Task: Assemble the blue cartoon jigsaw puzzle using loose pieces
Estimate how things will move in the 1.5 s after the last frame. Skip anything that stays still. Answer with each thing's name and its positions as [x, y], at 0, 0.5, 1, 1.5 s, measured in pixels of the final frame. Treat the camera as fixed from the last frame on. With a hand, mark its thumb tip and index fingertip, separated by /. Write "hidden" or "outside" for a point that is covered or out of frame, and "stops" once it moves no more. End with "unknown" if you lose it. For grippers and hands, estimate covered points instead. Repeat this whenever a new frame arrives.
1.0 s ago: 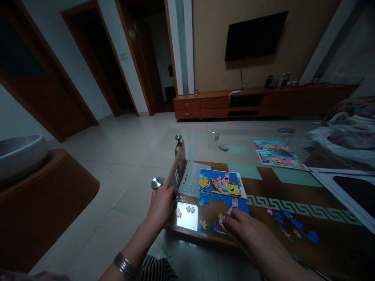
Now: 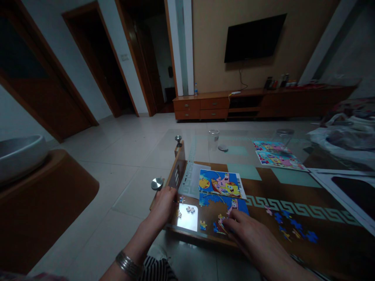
small blue jigsaw piece: hidden [188, 207] [206, 222] hidden
left hand: [175, 203]/[177, 201] [187, 203]/[191, 203] [204, 226]/[210, 216] [209, 222]/[210, 213]
right hand: [230, 228]/[224, 232] [225, 223]/[218, 227] [216, 227]/[213, 230] [213, 225]/[214, 231]

